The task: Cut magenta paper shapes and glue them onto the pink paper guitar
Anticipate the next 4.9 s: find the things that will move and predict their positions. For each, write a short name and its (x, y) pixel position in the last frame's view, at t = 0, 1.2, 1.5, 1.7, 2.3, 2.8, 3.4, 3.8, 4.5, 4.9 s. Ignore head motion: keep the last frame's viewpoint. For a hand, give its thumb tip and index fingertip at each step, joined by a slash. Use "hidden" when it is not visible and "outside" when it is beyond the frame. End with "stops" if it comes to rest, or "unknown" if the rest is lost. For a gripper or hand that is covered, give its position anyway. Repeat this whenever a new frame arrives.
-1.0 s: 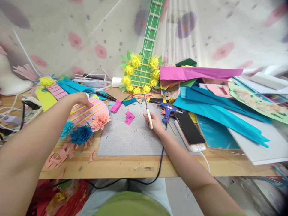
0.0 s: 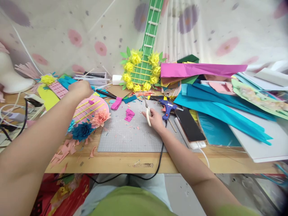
right hand: (143, 112)/(147, 115) (148, 115)/(153, 113) (150, 114)/(153, 113) (149, 113)/(151, 109) (135, 112)/(136, 106) (141, 106)/(141, 102) (135, 119)/(134, 112) stops

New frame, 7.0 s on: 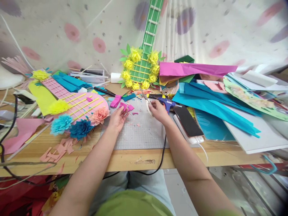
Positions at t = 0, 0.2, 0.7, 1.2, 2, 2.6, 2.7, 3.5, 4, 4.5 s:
white-handled scissors: (148, 103) (141, 109) (133, 117) (134, 116) (134, 116) (139, 117) (140, 116) (144, 117) (145, 118) (147, 119)
folded magenta paper piece: (123, 106) (121, 105) (123, 105) (123, 106) (125, 108) (128, 110) (128, 110) (130, 113) (130, 114) (131, 116)
left hand: (124, 107)/(122, 108) (122, 107)/(121, 107) (124, 106)/(123, 106) (124, 107)/(123, 107) (126, 108)/(124, 109) (129, 110)/(127, 110) (129, 110)/(127, 110) (132, 112)/(130, 113) (132, 115)/(131, 115) (132, 116)/(132, 116)
right hand: (146, 107)/(148, 106) (138, 114)/(143, 110) (129, 123)/(134, 121) unknown

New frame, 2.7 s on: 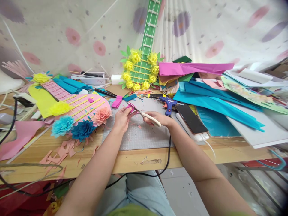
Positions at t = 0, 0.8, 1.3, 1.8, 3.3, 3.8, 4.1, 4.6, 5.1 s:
white-handled scissors: (144, 114) (148, 115) (149, 116) (150, 117) (148, 105) (144, 111) (139, 116) stops
folded magenta paper piece: (131, 109) (134, 111) (134, 113) (134, 114) (137, 112) (126, 105) (128, 106) (130, 107) (130, 107)
left hand: (132, 108)/(131, 109) (135, 111)/(133, 111) (135, 113)/(134, 114) (135, 114)/(135, 114) (140, 111)/(138, 111) (128, 106)/(126, 106) (129, 106)/(127, 106) (131, 107)/(131, 106) (131, 107)/(130, 106)
right hand: (143, 120)/(147, 121) (149, 121)/(152, 121) (150, 122)/(154, 122) (150, 123)/(155, 123) (138, 111)/(144, 108) (139, 117)/(145, 114) (135, 123)/(141, 117) (135, 121)/(142, 118) (137, 120)/(143, 118)

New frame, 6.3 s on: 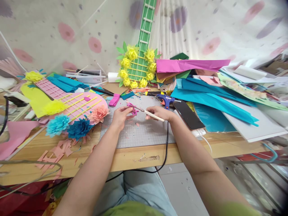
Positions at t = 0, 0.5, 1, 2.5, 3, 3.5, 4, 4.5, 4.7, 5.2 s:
white-handled scissors: (146, 112) (147, 113) (148, 108) (144, 103) (144, 103) (143, 105) (144, 104) (149, 102) stops
folded magenta paper piece: (133, 110) (134, 111) (135, 111) (137, 112) (137, 112) (138, 113) (139, 114) (131, 106) (113, 96) (89, 93)
left hand: (133, 108)/(133, 108) (134, 109)/(134, 109) (136, 109)/(134, 110) (140, 110)/(138, 111) (138, 111)/(137, 112) (142, 116)/(139, 115) (141, 113)/(139, 114) (133, 109)/(130, 109) (115, 100)/(113, 100) (95, 94)/(88, 94)
right hand: (144, 119)/(149, 117) (145, 119)/(150, 118) (147, 115)/(151, 114) (138, 114)/(141, 110) (138, 115)/(141, 111) (139, 118)/(142, 113) (139, 117)/(143, 113) (143, 112)/(147, 110) stops

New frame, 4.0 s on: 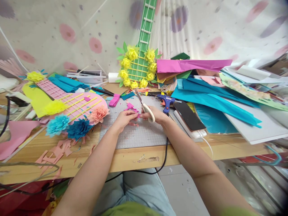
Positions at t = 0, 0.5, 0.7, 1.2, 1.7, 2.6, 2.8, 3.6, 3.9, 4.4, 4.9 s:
white-handled scissors: (144, 105) (149, 102) (149, 102) (148, 102) (148, 103) (150, 103) (149, 103) (152, 99) (144, 104) (146, 102) (142, 108)
folded magenta paper piece: (138, 115) (130, 107) (112, 97) (89, 93) (90, 96) stops
folded magenta paper piece: (130, 106) (130, 106) (130, 106) (130, 106) (130, 106) (130, 106) (132, 106) (134, 105) (135, 110) (136, 108) (126, 104)
left hand: (140, 114)/(139, 115) (133, 109)/(130, 110) (114, 101)/(112, 101) (95, 94)/(88, 94) (93, 98)/(89, 96) (115, 95)/(114, 92) (132, 107)/(131, 103) (136, 108)/(132, 106) (138, 114)/(134, 113) (137, 110)/(136, 110) (128, 104)/(127, 105)
right hand: (139, 117)/(143, 113) (143, 113)/(147, 110) (144, 111)/(148, 110) (144, 112)/(148, 110) (143, 112)/(148, 110) (146, 110)/(150, 108) (147, 110)/(150, 107) (144, 106)/(148, 105) (137, 114)/(142, 109) (137, 111)/(142, 108) (137, 115)/(144, 112)

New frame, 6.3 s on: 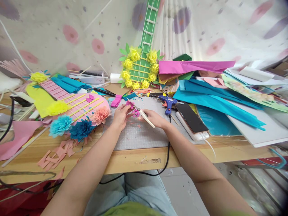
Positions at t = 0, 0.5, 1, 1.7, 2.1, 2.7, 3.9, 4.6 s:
white-handled scissors: (142, 113) (144, 113) (145, 113) (147, 113) (148, 114) (150, 114) (152, 102) (148, 104)
folded magenta paper piece: (130, 105) (131, 106) (132, 107) (133, 109) (134, 111) (135, 112) (140, 110) (138, 110)
left hand: (131, 106)/(130, 106) (132, 107)/(130, 107) (134, 107)/(131, 108) (135, 109)/(132, 108) (135, 110)/(133, 110) (136, 112)/(134, 112) (138, 109)/(137, 109) (140, 110)/(139, 111)
right hand: (137, 119)/(141, 118) (140, 119)/(145, 119) (143, 120)/(148, 120) (147, 119)/(151, 120) (148, 120)/(153, 119) (150, 121)/(156, 120) (142, 108)/(147, 107) (139, 111)/(144, 109)

